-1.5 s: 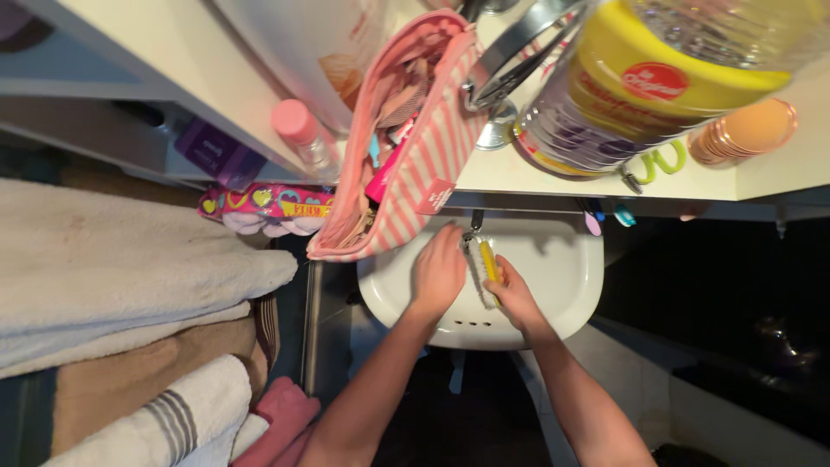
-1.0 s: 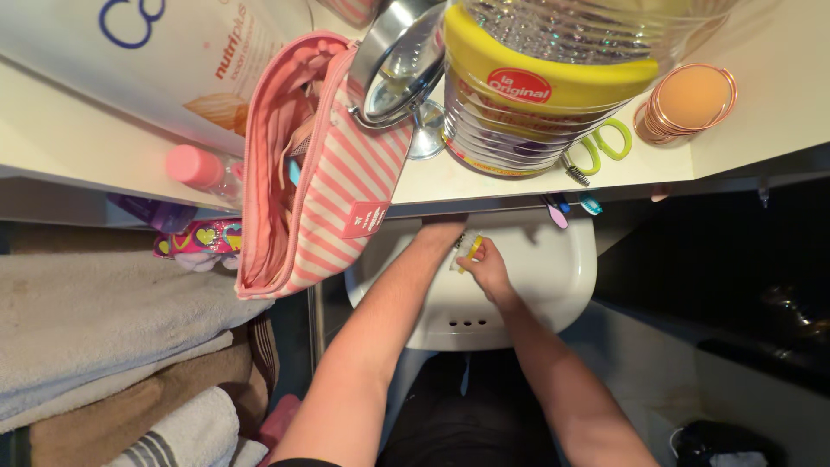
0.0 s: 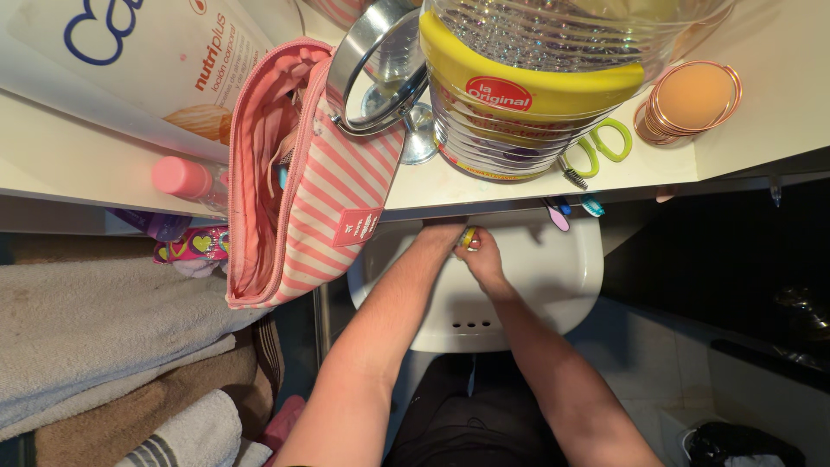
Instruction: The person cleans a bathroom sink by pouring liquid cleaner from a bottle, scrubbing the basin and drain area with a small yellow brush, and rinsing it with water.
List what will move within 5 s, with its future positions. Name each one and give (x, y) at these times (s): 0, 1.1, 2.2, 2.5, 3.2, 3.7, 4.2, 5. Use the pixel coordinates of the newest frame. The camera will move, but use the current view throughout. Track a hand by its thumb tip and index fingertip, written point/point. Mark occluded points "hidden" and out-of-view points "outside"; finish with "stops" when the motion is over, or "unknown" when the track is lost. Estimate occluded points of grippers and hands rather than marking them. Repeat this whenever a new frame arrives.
yellow scrub brush: (468, 239) (471, 238) (487, 248) (493, 249) (477, 246) (463, 247) stops
right hand: (455, 249)/(467, 229) (452, 248)/(460, 229) (486, 256)/(492, 235) (500, 257)/(501, 237) (473, 252)/(471, 237) (445, 253)/(464, 239) (446, 258)/(456, 250) (446, 254)/(456, 248)

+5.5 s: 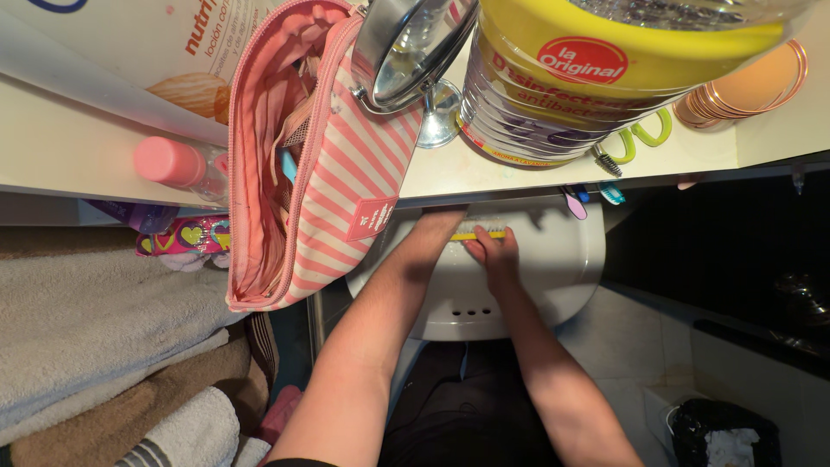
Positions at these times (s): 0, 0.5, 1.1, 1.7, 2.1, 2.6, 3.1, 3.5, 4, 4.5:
yellow scrub brush: (477, 233) (488, 237) (508, 255) (496, 266) (503, 274) (495, 264) (468, 243) (454, 266) (432, 263) (453, 252)
left hand: (475, 167)/(466, 144) (471, 160)/(464, 140) (468, 272)/(462, 239) (470, 192)/(461, 178) (477, 160)/(471, 135) (463, 284)/(450, 255) (440, 305)/(413, 275) (438, 311)/(419, 279) (433, 309)/(413, 278) (438, 306)/(419, 275)
right hand: (478, 229)/(485, 227) (497, 241)/(502, 233) (518, 264)/(528, 240) (509, 280)/(518, 254) (516, 286)/(524, 259) (515, 269)/(511, 253) (465, 260)/(478, 222) (456, 276)/(455, 255) (434, 277)/(428, 255) (458, 265)/(451, 242)

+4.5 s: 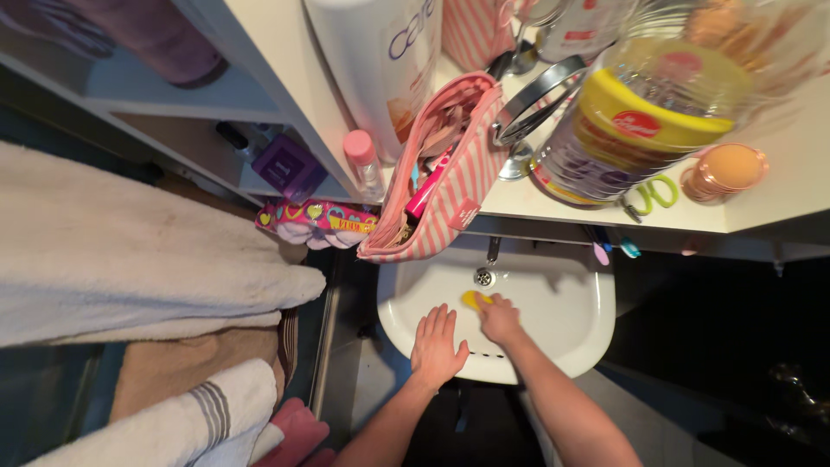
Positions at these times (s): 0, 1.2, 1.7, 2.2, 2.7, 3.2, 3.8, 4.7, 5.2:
yellow scrub brush: (477, 301) (508, 298) (421, 309) (424, 293) (423, 295) (473, 306) hidden hidden (440, 240)
left hand: (464, 341)/(450, 310) (443, 333)/(443, 320) (425, 326)/(416, 306) (417, 308)/(423, 288) (406, 306)/(413, 291) (467, 314)/(466, 297) (403, 275)/(403, 249) (419, 245)/(405, 220) (438, 250)/(427, 223)
right hand: (481, 314)/(476, 292) (513, 315)/(506, 295) (425, 331)/(426, 305) (461, 350)/(450, 331) (500, 368)/(491, 354) (525, 386)/(516, 372) (511, 370)/(503, 359) (428, 232)/(445, 203) (465, 306)/(477, 261)

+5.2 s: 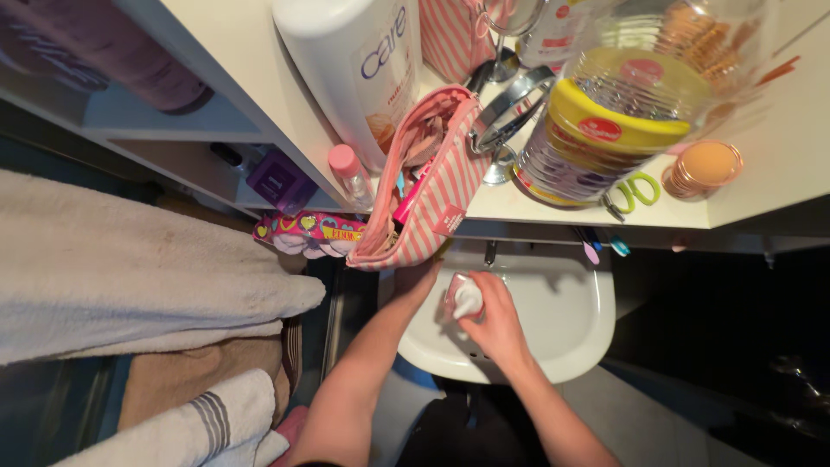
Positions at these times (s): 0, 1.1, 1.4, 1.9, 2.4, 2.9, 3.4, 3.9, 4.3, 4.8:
yellow scrub brush: (442, 249) (460, 325) (460, 364) (435, 340) (520, 321) (504, 288) (467, 290) (515, 314) (489, 302) (491, 306)
pink soap dispenser with white pump: (462, 298) (512, 359) (470, 294) (447, 259) hidden hidden hidden hidden hidden hidden
left hand: (440, 260)/(429, 233) (462, 349)/(444, 309) (457, 390)/(441, 343) (442, 366)/(421, 330) (521, 355)/(511, 314) (436, 342)/(432, 325) (426, 343)/(428, 333) (426, 345)/(427, 338) stops
right hand: (464, 315)/(475, 271) (501, 379)/(511, 336) (460, 303)/(473, 272) (440, 257)/(455, 237) (515, 318)/(531, 305) (501, 297)/(518, 274) (468, 304)/(469, 283) (519, 328)/(507, 308) (491, 317)/(488, 298) (494, 314)/(493, 296)

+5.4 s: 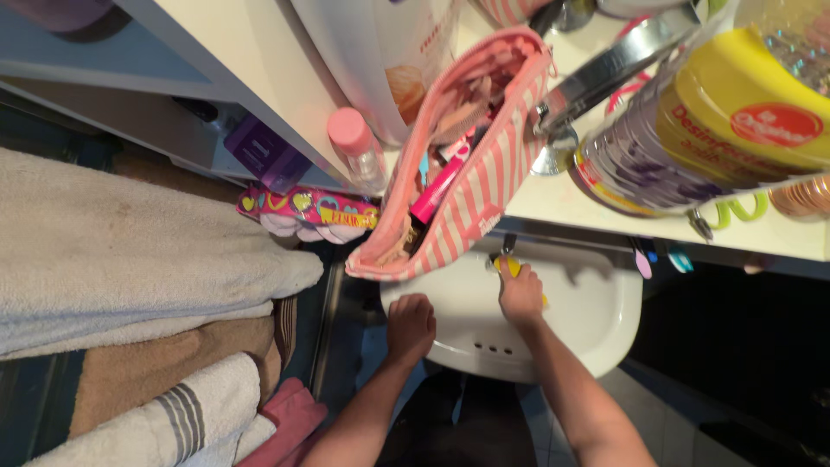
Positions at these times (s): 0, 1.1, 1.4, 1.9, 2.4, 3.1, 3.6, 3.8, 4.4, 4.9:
yellow scrub brush: (515, 272) (584, 300) (460, 280) (575, 297) (438, 310) (473, 320) (485, 323) (490, 325) (576, 290) (417, 262)
left hand: (432, 316)/(429, 311) (428, 316)/(428, 312) (427, 316)/(425, 314) (427, 317)/(425, 312) (424, 313)/(420, 305) (456, 316)/(459, 297) (481, 350)/(481, 310) (478, 353)/(474, 309) (479, 360)/(471, 316) (437, 398)/(407, 360)
right hand: (504, 280)/(502, 259) (576, 306)/(561, 282) (459, 292)/(457, 268) (556, 306)/(544, 285) (446, 321)/(435, 303) (486, 335)/(469, 311) (472, 327)/(467, 313) (498, 335)/(485, 316) (561, 291)/(556, 268) (417, 282)/(421, 255)

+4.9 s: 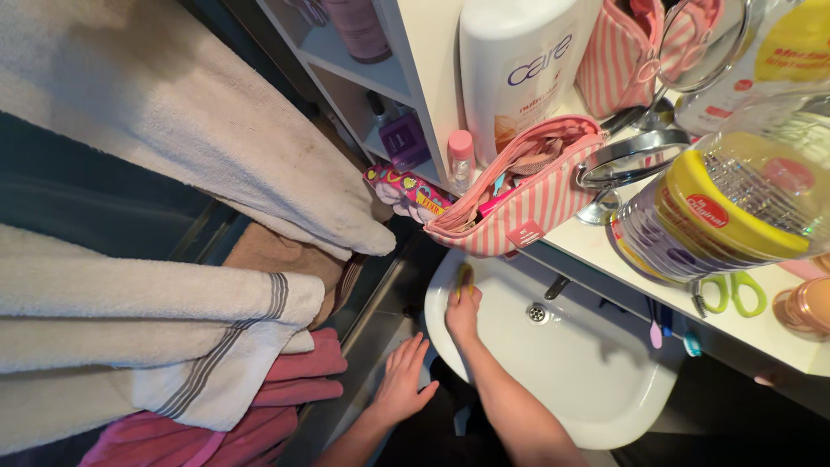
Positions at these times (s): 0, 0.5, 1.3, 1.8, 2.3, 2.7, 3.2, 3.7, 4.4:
yellow scrub brush: (463, 279) (578, 358) (554, 320) (565, 329) (551, 338) (601, 355) (515, 297) (515, 312) (528, 299)
left hand: (435, 385)/(425, 341) (465, 356)/(452, 305) stops
right hand: (456, 295)/(468, 274) (575, 370)/(565, 346) (548, 341)/(549, 313) (557, 344)/(556, 319) (547, 353)/(547, 330) (595, 364)/(597, 337) (507, 305)/(510, 286) (514, 328)/(514, 302) (523, 312)/(515, 288)

